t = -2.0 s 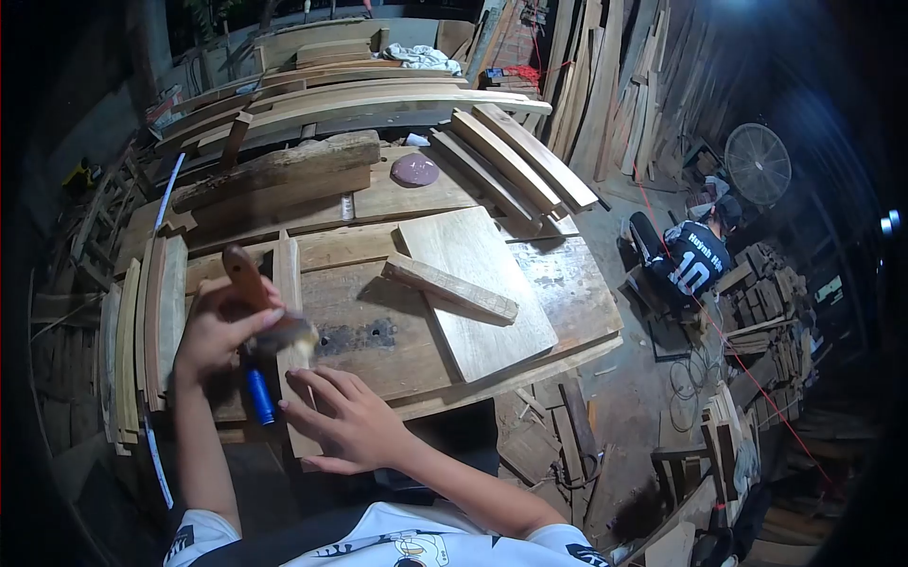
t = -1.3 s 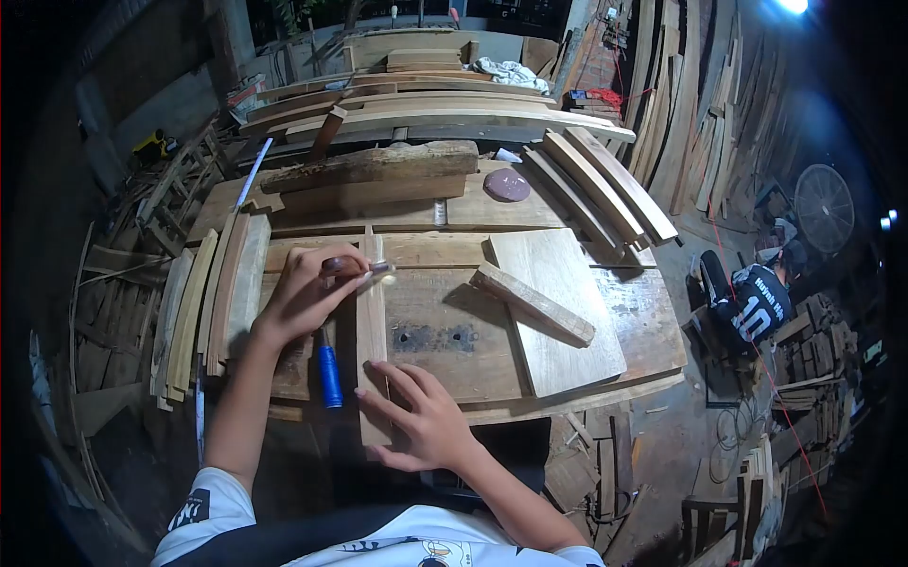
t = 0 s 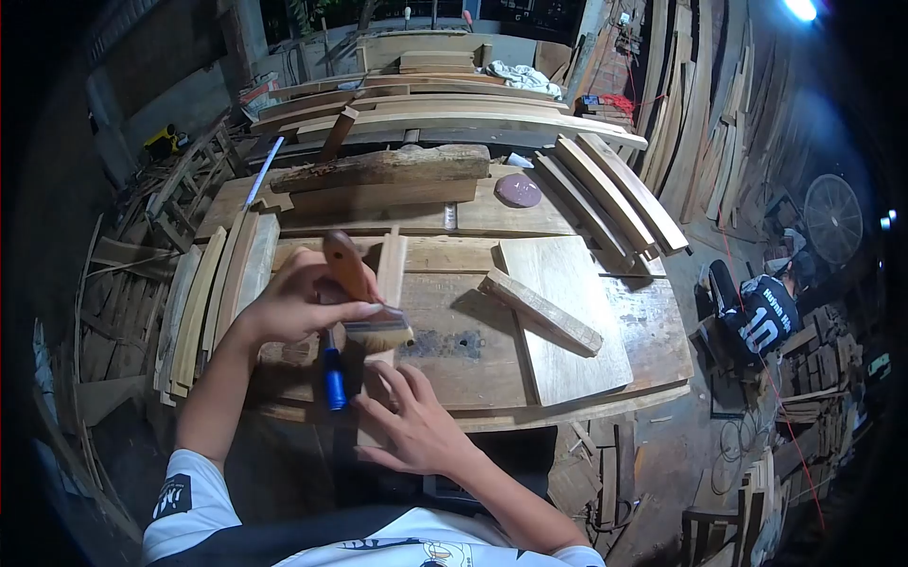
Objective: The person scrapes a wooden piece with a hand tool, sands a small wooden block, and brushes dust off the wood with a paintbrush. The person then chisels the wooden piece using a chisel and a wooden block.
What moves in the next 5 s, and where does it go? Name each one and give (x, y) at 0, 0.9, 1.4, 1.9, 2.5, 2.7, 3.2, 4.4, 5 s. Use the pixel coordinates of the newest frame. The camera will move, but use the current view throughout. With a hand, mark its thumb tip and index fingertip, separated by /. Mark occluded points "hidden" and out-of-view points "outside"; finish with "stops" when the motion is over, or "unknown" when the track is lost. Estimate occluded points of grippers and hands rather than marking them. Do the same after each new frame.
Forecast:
wooden-handled paintbrush: (362, 295) (399, 263) (403, 298) (398, 314) (391, 317) (398, 341) (406, 294) (400, 311) (395, 316)
long wooden piece with tenon ends: (383, 340) (396, 326) (396, 328) (398, 334) (395, 330) (396, 331) (393, 333) (392, 345) (398, 341)
left hand: (371, 313)/(374, 298) (401, 271)/(402, 260) (411, 308)/(416, 303) (406, 327)/(413, 320) (395, 334)/(400, 325) (403, 351)/(406, 344) (411, 311)/(414, 299) (404, 334)/(412, 323) (405, 338)/(412, 327)
right hand: (362, 448)/(358, 394) (371, 447)/(338, 391) (368, 453)/(357, 407) (369, 455)/(356, 409) (365, 454)/(356, 406) (364, 455)/(359, 405) (367, 457)/(359, 410) (376, 457)/(364, 416) (375, 436)/(400, 412)

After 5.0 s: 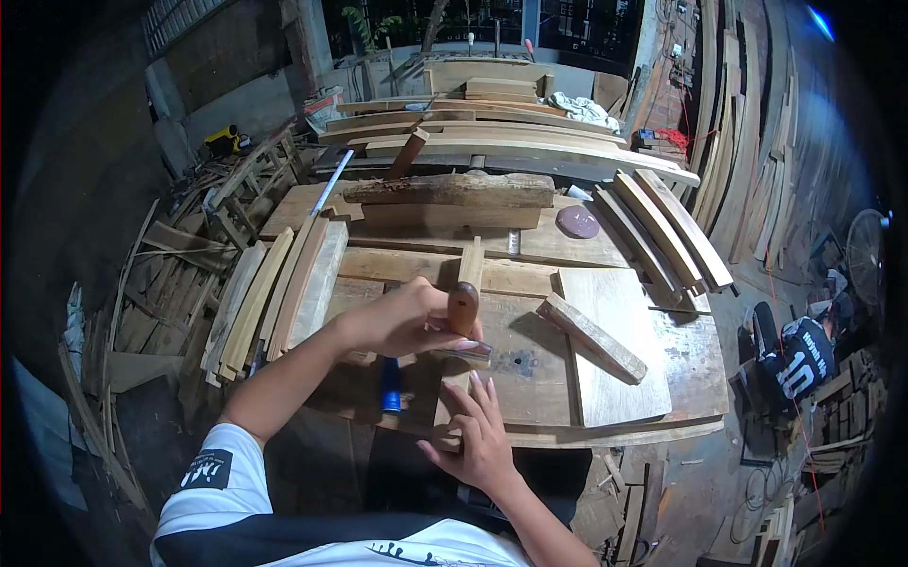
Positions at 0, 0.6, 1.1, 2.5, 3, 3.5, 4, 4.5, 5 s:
wooden-handled paintbrush: (463, 326) (486, 316) (463, 271) (470, 321) (473, 326) (471, 338) (461, 268) (456, 315) (477, 288)
left hand: (469, 346)/(477, 338) (480, 338)/(488, 331) (456, 281)/(472, 271) (474, 337)/(484, 335) (475, 350)/(484, 344) (476, 363)/(482, 354) (469, 281)/(472, 273) (461, 337)/(461, 332) (487, 301)/(492, 292)
right hand: (423, 439)/(452, 417) (430, 435)/(445, 413) (432, 434)/(446, 416) (431, 434)/(446, 411) (432, 435)/(447, 413) (431, 436)/(445, 415) (433, 441)/(423, 406) (423, 426)/(452, 391) (441, 424)/(459, 397)

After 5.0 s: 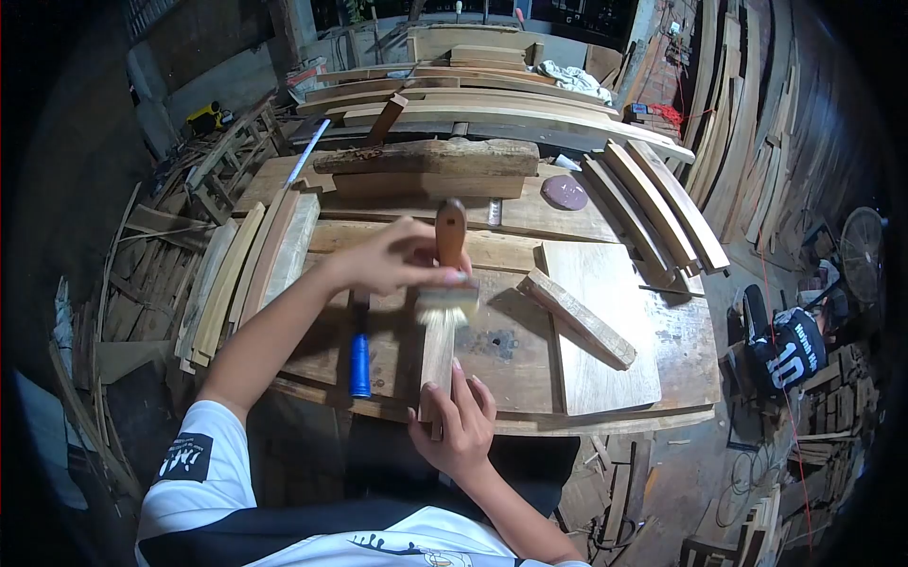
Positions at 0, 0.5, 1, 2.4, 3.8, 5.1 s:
wooden-handled paintbrush: (448, 264) (459, 328) (425, 285) (432, 230) (428, 311) (440, 320)
left hand: (459, 279)/(466, 268) (461, 361)/(469, 353) (435, 309)/(446, 303) (438, 237)/(445, 229) (434, 333)/(444, 326) (445, 342)/(454, 335)

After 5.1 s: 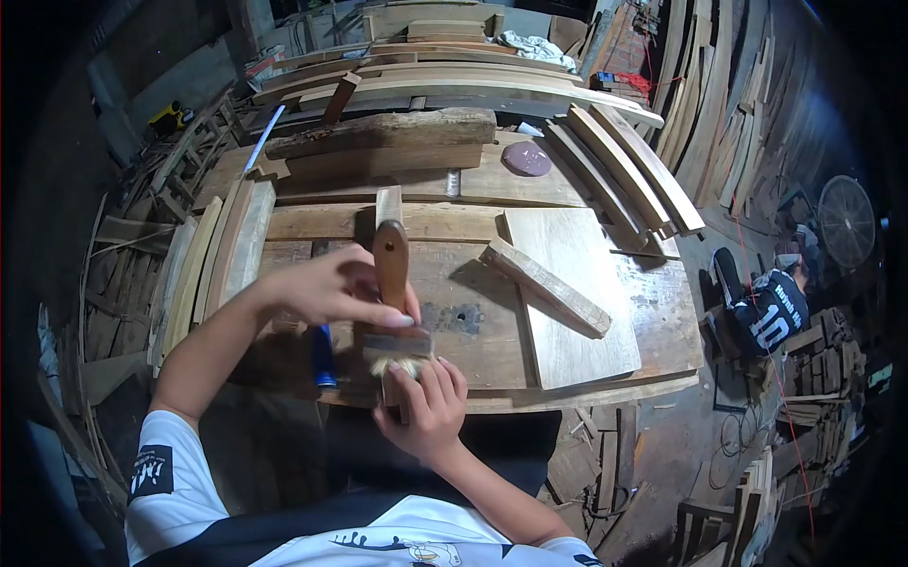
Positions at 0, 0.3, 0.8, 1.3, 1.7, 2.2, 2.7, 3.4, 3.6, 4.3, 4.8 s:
wooden-handled paintbrush: (394, 299) (375, 219) (378, 211) (405, 291) (384, 239) (391, 294) (386, 273) (381, 273) (373, 187) (381, 244) (386, 300)
left hand: (400, 321)/(411, 314) (382, 235)/(392, 225) (389, 234)/(392, 222) (407, 321)/(416, 311) (392, 255)/(397, 250) (399, 318)/(411, 310) (395, 293)/(403, 285) (383, 294)/(397, 285) (382, 202)/(387, 196) (389, 264)/(402, 259) (391, 338)/(387, 319)
right hand: (384, 400)/(393, 366) (382, 400)/(393, 362) (381, 400)/(391, 362) (384, 399)/(394, 363) (384, 399)/(395, 363) (381, 399)/(393, 362) (381, 396)/(393, 360) (386, 399)/(392, 365) (382, 397)/(392, 361) (383, 399)/(391, 364) (389, 309)/(385, 273)

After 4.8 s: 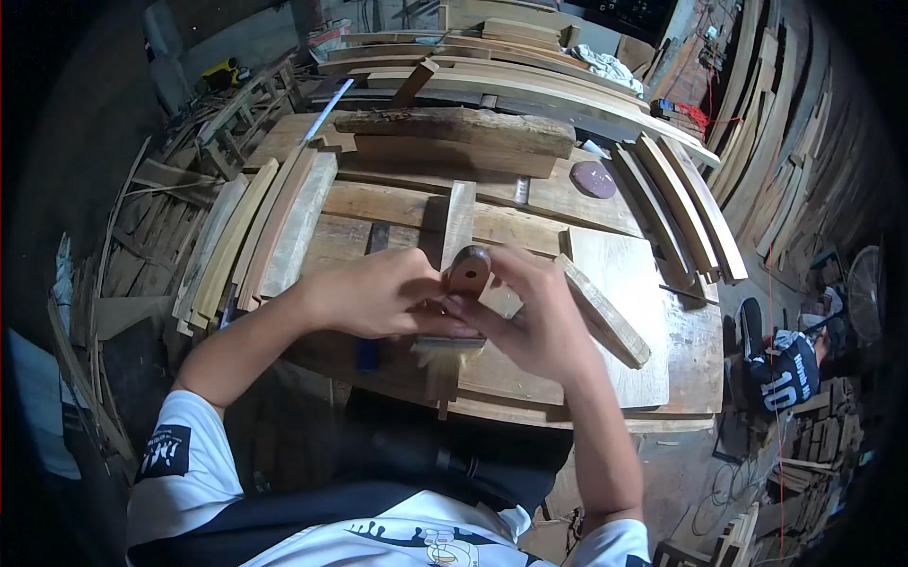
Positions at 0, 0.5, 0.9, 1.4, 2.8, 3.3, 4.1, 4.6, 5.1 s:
wooden-handled paintbrush: (458, 301) (437, 305) (390, 313) (429, 236) (430, 202) (448, 175) (435, 262) (534, 169) (638, 257)
long wooden piece with tenon ends: (451, 291) (451, 291) (451, 291) (451, 291) (452, 292) (452, 301) (469, 308) stops
left hand: (457, 339)/(451, 318) outside/(54, 416) (184, 548)/(87, 363) (161, 506)/(94, 339) (458, 400)/(431, 335) (430, 411)/(432, 427) (459, 420)/(462, 424) (376, 336)/(344, 293) (364, 341)/(377, 327)
right hand: (462, 311)/(464, 275) (448, 302)/(448, 285) (426, 313)/(436, 301) (456, 239)/(458, 220) (435, 208)/(444, 196) (443, 176)/(438, 148) (423, 244)/(435, 245) (529, 170)/(528, 149) (642, 284)/(628, 269)

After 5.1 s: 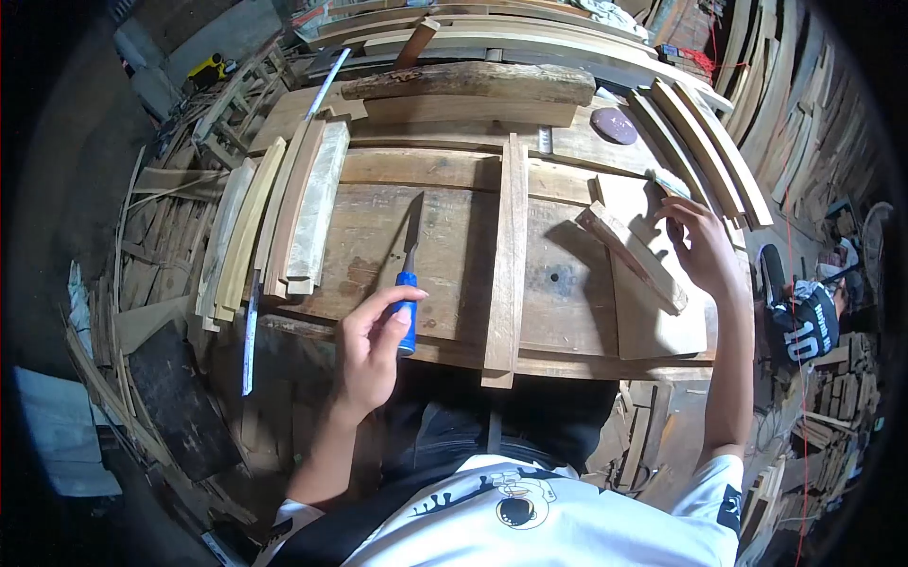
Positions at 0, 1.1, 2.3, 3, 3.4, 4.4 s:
wooden-handled paintbrush: (675, 203) (691, 249) stops
blue-handled chisel: (409, 272) (485, 314) (523, 329) (523, 319) (523, 300) (523, 249)
short wooden block: (633, 257) (678, 278) (538, 493) (546, 435) (563, 447) (562, 334)
left hand: (408, 309)/(419, 293) (551, 303)/(514, 313) (558, 339)/(536, 340) (557, 334)/(533, 332) (560, 316)/(534, 314) (565, 264)/(531, 254)
right hand: (676, 230)/(662, 215) (663, 312)/(694, 298) (542, 468)/(564, 447) (550, 450)/(570, 434) (545, 435)/(575, 417) (564, 372)/(586, 343)

